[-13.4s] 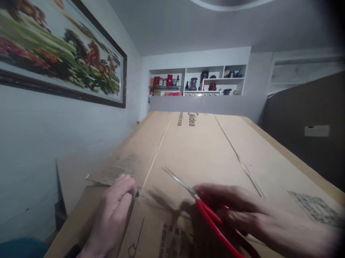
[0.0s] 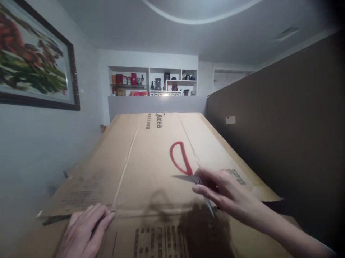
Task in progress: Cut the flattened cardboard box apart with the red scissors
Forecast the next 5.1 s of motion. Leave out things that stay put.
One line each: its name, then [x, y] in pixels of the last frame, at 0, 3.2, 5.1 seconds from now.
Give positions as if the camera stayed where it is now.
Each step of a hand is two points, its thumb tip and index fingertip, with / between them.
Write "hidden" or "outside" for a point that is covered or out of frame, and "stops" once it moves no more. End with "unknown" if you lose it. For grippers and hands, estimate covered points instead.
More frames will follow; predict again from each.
red-handled scissors: [193, 176] [158, 197] [204, 205]
right hand: [193, 186]/[204, 190] [167, 198]/[167, 201] [213, 207]/[215, 214]

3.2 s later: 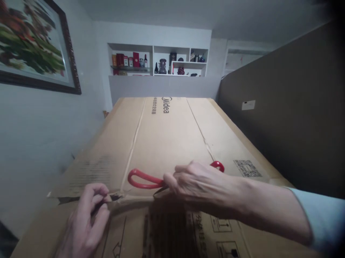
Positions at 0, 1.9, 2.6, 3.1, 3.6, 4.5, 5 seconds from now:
red-handled scissors: [168, 183] [218, 194] [241, 183] [139, 194] [129, 192] [213, 189] [181, 174]
right hand: [178, 186]/[179, 189] [228, 197]/[231, 204] [265, 181]/[265, 194] [149, 194]/[152, 199] [141, 201]/[147, 206] [228, 185]/[229, 194] [182, 195]/[183, 173]

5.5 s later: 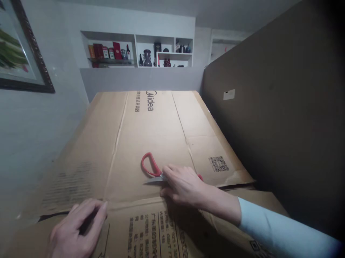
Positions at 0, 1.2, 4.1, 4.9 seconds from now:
red-handled scissors: [162, 176] [108, 200] [113, 199] [132, 193]
left hand: [106, 207]/[103, 211] [72, 225]/[78, 224] [80, 218]/[83, 224] [77, 222]/[81, 227]
right hand: [167, 190]/[169, 181] [123, 199]/[123, 209] [133, 191]/[136, 200] [148, 194]/[138, 196]

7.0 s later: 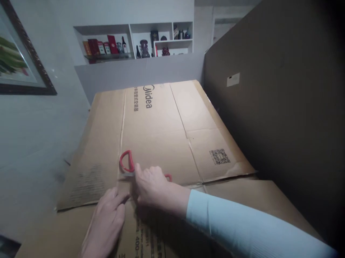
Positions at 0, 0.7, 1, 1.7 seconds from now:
red-handled scissors: [134, 173] [141, 184] [136, 186] hidden
left hand: [122, 201]/[132, 199] [103, 205]/[111, 204] [101, 204]/[108, 201] [95, 200]/[100, 200]
right hand: [138, 196]/[137, 174] [147, 183]/[152, 186] [145, 188]/[148, 189] unknown

